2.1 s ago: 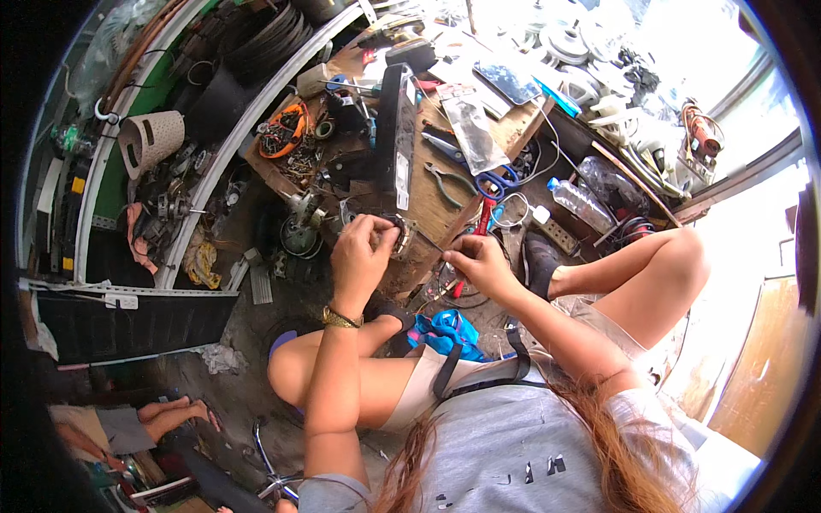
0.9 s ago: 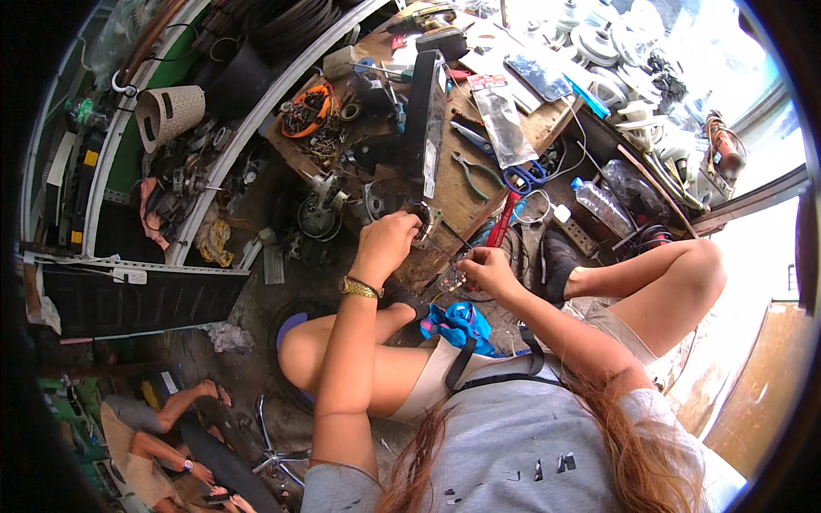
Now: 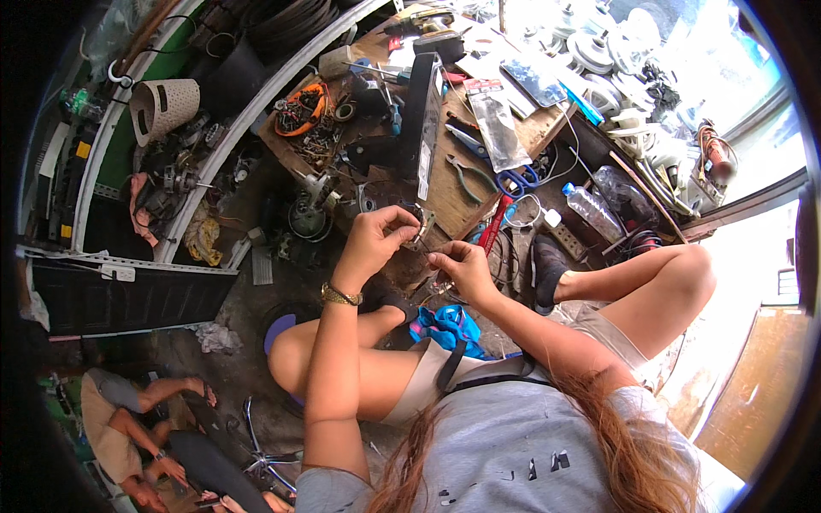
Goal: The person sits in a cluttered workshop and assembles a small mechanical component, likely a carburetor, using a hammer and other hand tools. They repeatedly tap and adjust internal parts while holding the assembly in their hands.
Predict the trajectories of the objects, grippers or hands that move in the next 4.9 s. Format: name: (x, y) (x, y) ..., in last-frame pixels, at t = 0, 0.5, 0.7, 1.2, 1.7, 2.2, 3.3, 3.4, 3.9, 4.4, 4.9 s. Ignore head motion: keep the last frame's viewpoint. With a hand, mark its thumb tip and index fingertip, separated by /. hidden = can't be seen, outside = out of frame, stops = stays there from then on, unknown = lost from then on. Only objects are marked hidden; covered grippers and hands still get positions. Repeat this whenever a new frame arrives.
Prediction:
left hand: (411, 231)/(412, 230) (419, 241)/(422, 238) (419, 242)/(422, 241) (420, 245)/(429, 236) (416, 245)/(427, 235) (422, 245)/(429, 238) (403, 238)/(400, 229) (414, 246)/(408, 236) stops
right hand: (431, 257)/(431, 260) (435, 251)/(434, 251) (432, 250)/(432, 253) (430, 250)/(432, 252) (428, 252)/(430, 254) (428, 252)/(431, 255) (458, 264)/(460, 252) (445, 257)/(448, 247) (435, 251)/(430, 247) (426, 244)/(422, 242) (436, 242)/(432, 241)

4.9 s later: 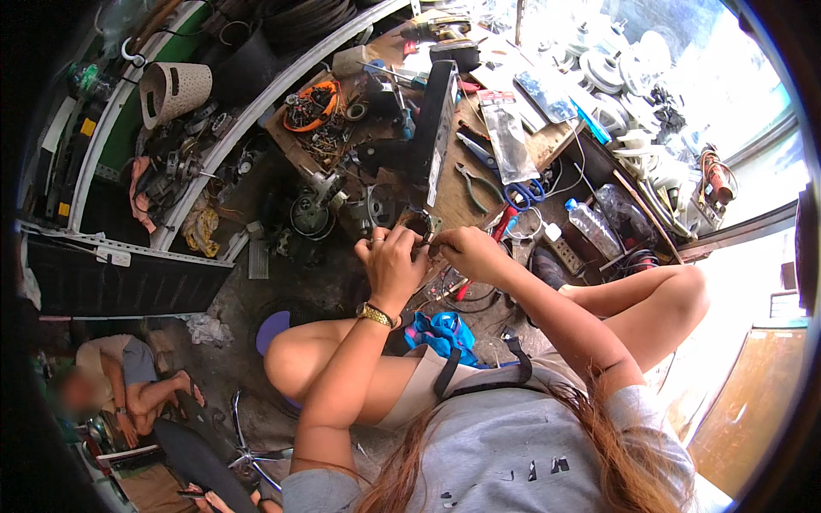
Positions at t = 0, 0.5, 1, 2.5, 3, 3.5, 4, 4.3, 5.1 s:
green-handled cutting pliers: (475, 183) (475, 183) (487, 174) (446, 235) (441, 242) (439, 233) (559, 138) (525, 131) (497, 124)
left hand: (424, 253)/(417, 241) (427, 248)/(416, 240) (420, 229)/(411, 229) (415, 226)/(405, 228) (419, 232)/(410, 232) (408, 216)/(401, 217) (491, 208)/(459, 174) (510, 310)/(517, 286) (375, 195)/(356, 186)
right hand: (441, 249)/(437, 247) (434, 221)/(441, 218) (479, 181)/(481, 176) (464, 242)/(462, 232) (453, 241)/(454, 229) (438, 253)/(446, 230) (565, 157)/(565, 142) (532, 151)/(533, 125) (425, 266)/(441, 212)

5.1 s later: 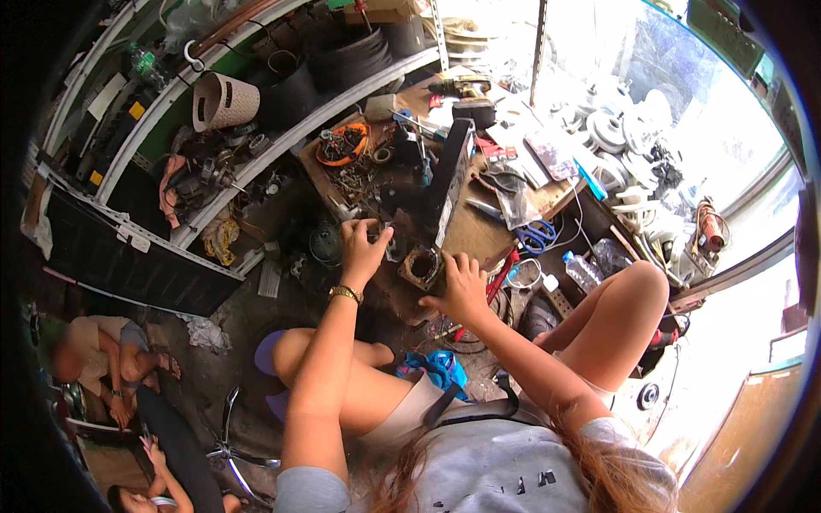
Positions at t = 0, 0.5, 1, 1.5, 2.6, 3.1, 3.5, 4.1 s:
grey metal motor end cover: (390, 242) (385, 248) (396, 258) (392, 261) (402, 276) stops
left hand: (388, 232)/(373, 223) (381, 242)/(373, 242) (390, 259)/(380, 258) (397, 272)/(386, 272) (415, 300)/(401, 298) (413, 304)/(404, 304) (414, 305)/(403, 306) (396, 280)/(396, 272)
right hand: (426, 301)/(445, 254) (424, 292)/(440, 249) (431, 285)/(441, 246) (424, 297)/(435, 249) (421, 306)/(429, 257) (422, 293)/(433, 252) (421, 290)/(427, 252) (413, 298)/(419, 258)

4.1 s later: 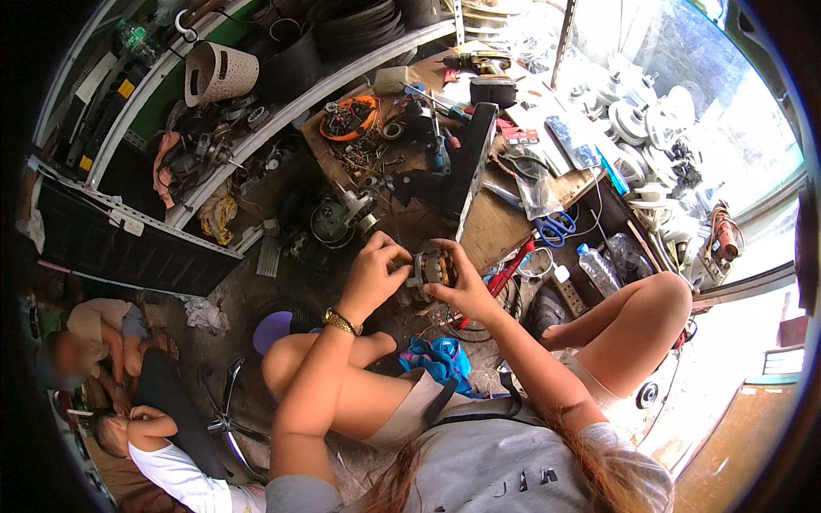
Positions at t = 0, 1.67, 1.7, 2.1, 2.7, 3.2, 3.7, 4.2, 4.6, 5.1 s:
grey metal motor end cover: (414, 273) (411, 282) (411, 282) (413, 272) (408, 270) (407, 266) (406, 261) stops
left hand: (407, 268)/(407, 260) (413, 275)/(411, 264) (413, 276)/(411, 263) (415, 277)/(414, 252) (409, 263)/(414, 246) (410, 261)/(411, 245) (406, 254)/(408, 243) (387, 240)/(392, 234) (383, 234)/(385, 239) (390, 242)/(381, 234)
right hand: (426, 289)/(432, 245) (431, 292)/(434, 247) (431, 293)/(434, 247) (434, 293)/(434, 239) (432, 294)/(432, 239) (430, 294)/(434, 233) (430, 289)/(437, 229) (431, 284)/(436, 228) (436, 289)/(429, 228) (431, 289)/(426, 228)

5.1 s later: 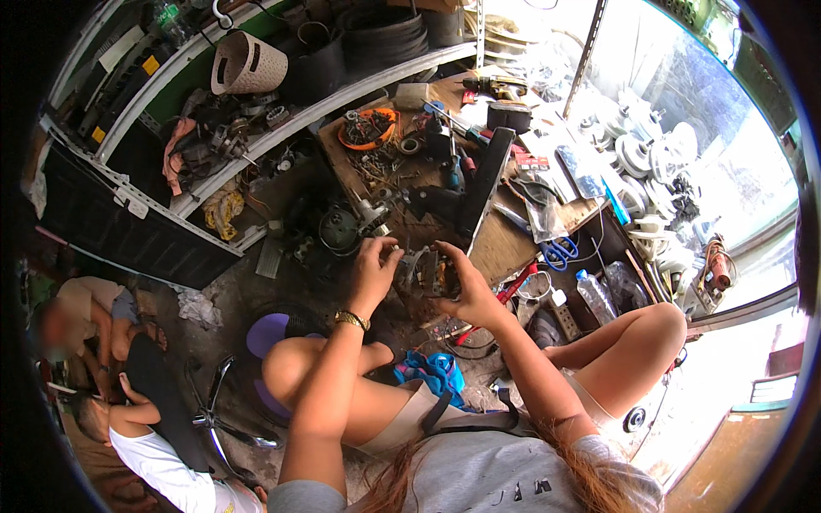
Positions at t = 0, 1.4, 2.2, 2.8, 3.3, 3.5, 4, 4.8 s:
motor stator with copper windings and leads: (443, 274) (442, 273) (442, 272) (441, 268) (441, 269) (442, 270) (440, 267) (432, 257)
left hand: (401, 253)/(393, 245) (399, 271)/(397, 266) (421, 298)/(419, 252) (420, 297)/(422, 250) (417, 297)/(421, 241) (419, 296)/(420, 238) (415, 295)/(419, 237) (418, 288)/(412, 226)
right hand: (439, 301)/(441, 242) (434, 297)/(444, 242) (436, 299)/(443, 243) (435, 296)/(441, 239) (434, 296)/(443, 240) (435, 296)/(444, 241) (436, 295)/(439, 241) (428, 287)/(434, 232)

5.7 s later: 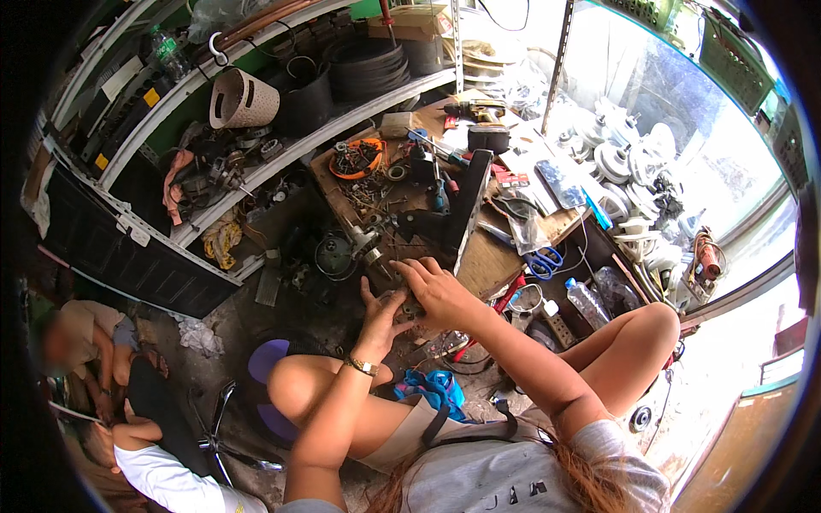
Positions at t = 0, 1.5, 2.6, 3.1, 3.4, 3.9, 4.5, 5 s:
motor stator with copper windings and leads: (409, 305) (429, 278) (422, 271) (416, 267) (415, 266) (430, 268) stops
grey metal motor end cover: (403, 313) (423, 293) (421, 290) (416, 286) (415, 285) (428, 287) stops
black cylindrical cup: (421, 168) (421, 168) (421, 168) (421, 168) (421, 168) (421, 168) (414, 159) (398, 218)
left hand: (403, 290)/(372, 277) (416, 280)/(404, 265) (385, 269)/(340, 237) (377, 262)/(357, 225) (375, 262)/(360, 231) (381, 255)/(366, 224) (379, 253)/(362, 228) (383, 242)/(364, 224)
right hand: (417, 317)/(397, 262) (459, 283)/(466, 244) (443, 305)/(429, 271) (441, 302)/(419, 264) (438, 305)/(413, 262) (437, 170)/(447, 146) (419, 173)/(415, 147) (424, 225)/(403, 200)

